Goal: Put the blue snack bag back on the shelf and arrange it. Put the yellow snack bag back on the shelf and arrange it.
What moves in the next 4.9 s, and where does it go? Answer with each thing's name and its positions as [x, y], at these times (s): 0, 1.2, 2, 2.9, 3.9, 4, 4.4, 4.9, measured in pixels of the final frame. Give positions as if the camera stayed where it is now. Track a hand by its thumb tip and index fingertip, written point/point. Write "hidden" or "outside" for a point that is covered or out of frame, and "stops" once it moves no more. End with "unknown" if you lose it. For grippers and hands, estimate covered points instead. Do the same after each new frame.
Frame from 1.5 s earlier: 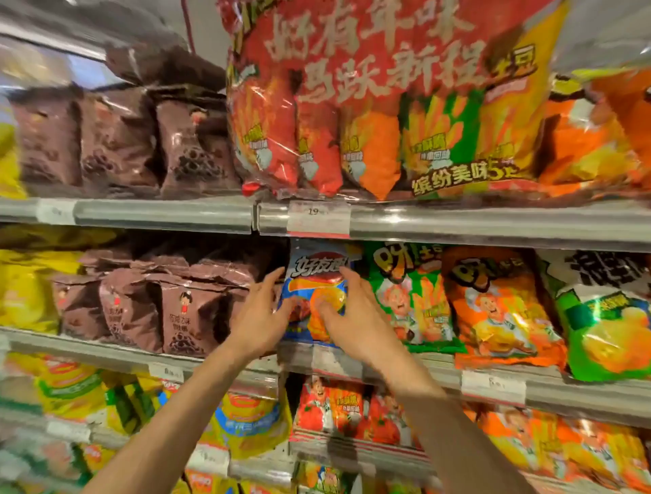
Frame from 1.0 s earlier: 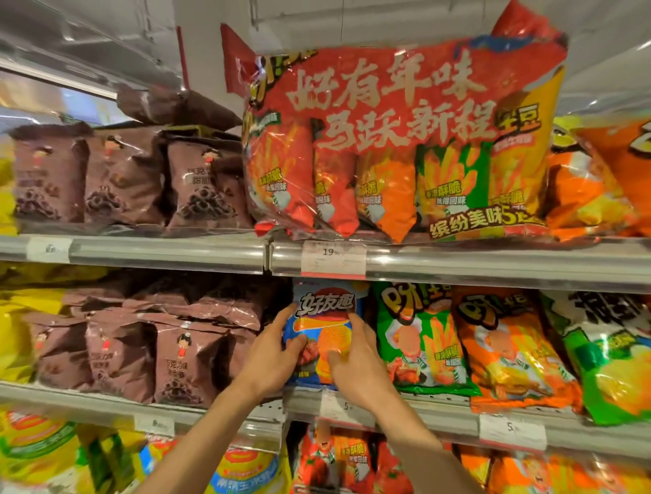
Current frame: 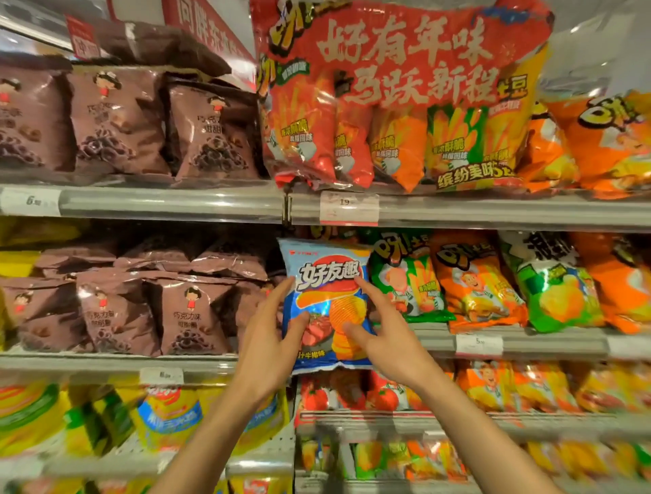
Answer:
blue chip bag: [328, 306] outside outside outside outside outside outside outside
left hand: [304, 312]/[291, 277] outside outside outside outside outside outside outside
right hand: [344, 321]/[356, 274] outside outside outside outside outside outside outside

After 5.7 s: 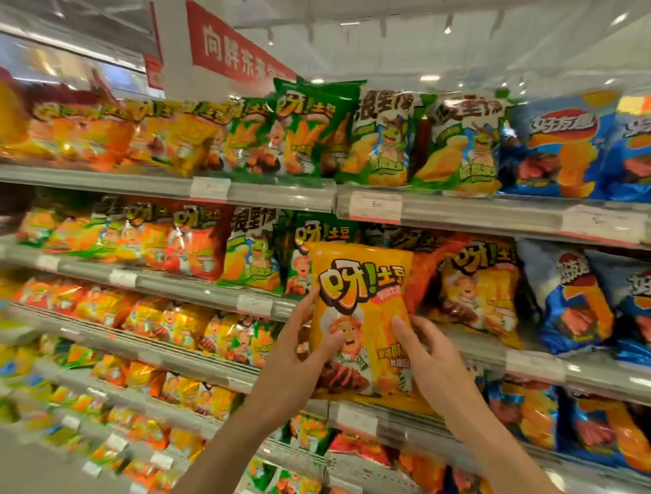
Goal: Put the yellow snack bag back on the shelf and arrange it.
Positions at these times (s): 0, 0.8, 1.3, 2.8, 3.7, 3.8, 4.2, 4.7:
yellow potato stick bag: [361, 324] [37, 276] outside [15, 229] [103, 228] [114, 228] [129, 235] [122, 232]
green and white corn chip bag: [102, 229] [102, 229] [102, 229] [80, 221] [114, 234] [114, 237] [108, 234] [72, 239]
left hand: [342, 332]/[320, 278] outside outside outside [59, 213]/[62, 200] [72, 214]/[74, 202] [79, 221]/[86, 213] [54, 222]/[71, 221]
right hand: [398, 317]/[395, 313] [52, 260]/[76, 264] [2, 226]/[29, 231] [48, 219]/[87, 201] [78, 245]/[101, 211] [78, 245]/[103, 213] [68, 237]/[105, 209] [28, 247]/[58, 210]

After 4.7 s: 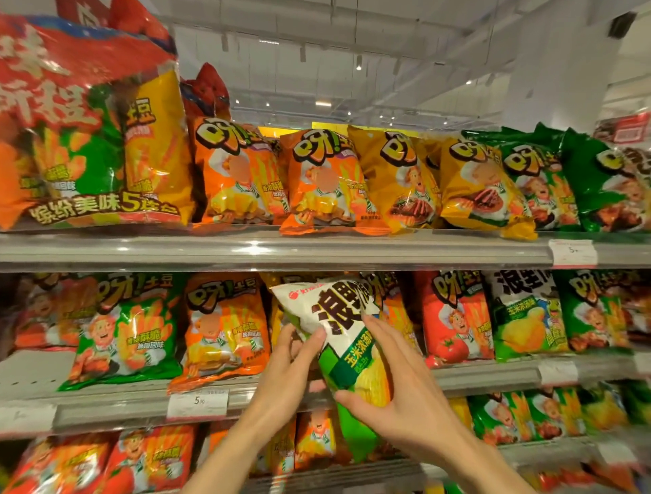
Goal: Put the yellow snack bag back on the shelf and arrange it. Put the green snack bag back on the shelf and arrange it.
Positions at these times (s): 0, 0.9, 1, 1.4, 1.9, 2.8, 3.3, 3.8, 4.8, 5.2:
green and white corn chip bag: [346, 356] outside outside outside outside outside outside outside outside outside
left hand: [325, 335]/[324, 324] outside outside outside outside outside/[636, 280] outside outside outside outside
right hand: [340, 396]/[364, 313] outside outside outside outside outside outside outside outside outside

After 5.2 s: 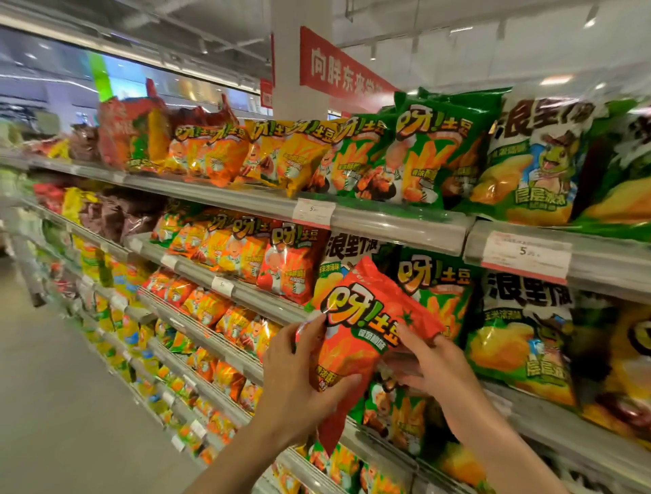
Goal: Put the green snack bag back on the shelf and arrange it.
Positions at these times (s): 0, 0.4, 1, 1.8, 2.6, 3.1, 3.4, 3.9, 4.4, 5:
red potato stick bag: [361, 336] [292, 311] [260, 270] [259, 265] [341, 274] [356, 278] [347, 277] stops
green and white corn chip bag: [341, 260] [341, 260] [339, 277] [339, 278] [395, 338] [416, 354] [423, 357] [414, 363] outside outside
yellow potato stick bag: [629, 372] [629, 372] [629, 372] [629, 372] [629, 372] [629, 372] [629, 372] [629, 372] outside outside
left hand: [357, 379]/[324, 311] [278, 345]/[254, 288] [249, 287]/[236, 255] [250, 279]/[234, 249] [351, 278]/[321, 256] [368, 279]/[340, 263] [349, 280]/[333, 260] [372, 342]/[385, 306] outside outside/[646, 346]
right hand: [396, 328]/[397, 331] [315, 301]/[319, 305] [332, 262]/[382, 261] [329, 250]/[370, 262] [385, 337]/[427, 326] [409, 347]/[447, 338] [412, 346]/[458, 345] [418, 356]/[454, 352] outside outside

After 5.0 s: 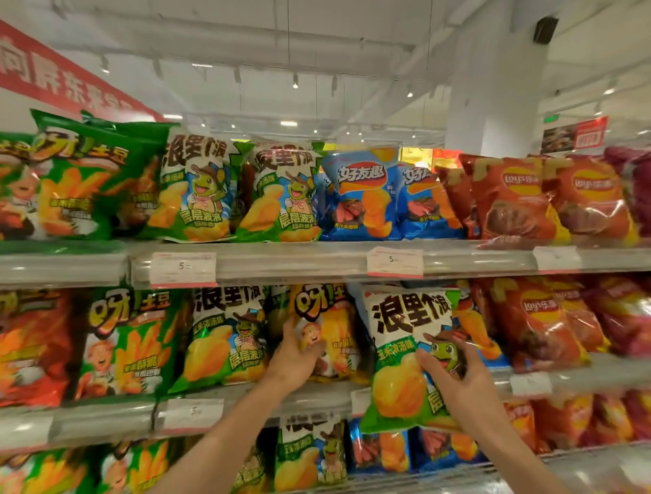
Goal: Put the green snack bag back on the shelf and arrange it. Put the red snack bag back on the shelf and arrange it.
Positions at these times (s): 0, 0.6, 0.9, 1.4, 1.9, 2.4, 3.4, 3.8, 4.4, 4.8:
green and white corn chip bag: [412, 354] [411, 354] [345, 341] [306, 331] [313, 330] stops
yellow potato stick bag: [325, 331] [295, 330] [239, 341] [203, 361] [228, 370] [107, 406] outside outside outside outside
left hand: [326, 341]/[297, 312] [295, 336]/[260, 297] [227, 358]/[192, 308] [177, 382]/[145, 324] [199, 399]/[168, 345] outside outside outside outside outside
right hand: [420, 350]/[437, 336] [418, 350]/[433, 338] [349, 334]/[365, 320] [307, 324]/[333, 310] [245, 363]/[252, 347] [79, 417]/[106, 392] outside outside outside outside

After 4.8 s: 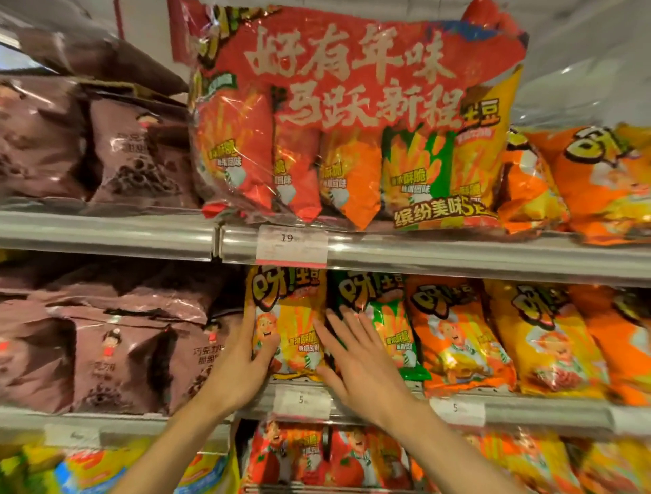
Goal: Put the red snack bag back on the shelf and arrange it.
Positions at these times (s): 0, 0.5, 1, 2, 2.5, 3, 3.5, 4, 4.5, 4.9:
green potato stick bag: [378, 324] [378, 324] [375, 325] [388, 323] [447, 341] outside outside outside outside outside
left hand: [281, 330]/[260, 290] [276, 337]/[252, 296] [368, 337]/[360, 297] [381, 318]/[367, 283] [431, 333]/[398, 296] outside outside outside outside outside
right hand: [316, 365]/[317, 317] [314, 363]/[316, 318] [404, 321]/[420, 310] [409, 312]/[426, 293] [483, 349]/[492, 326] outside outside outside outside outside

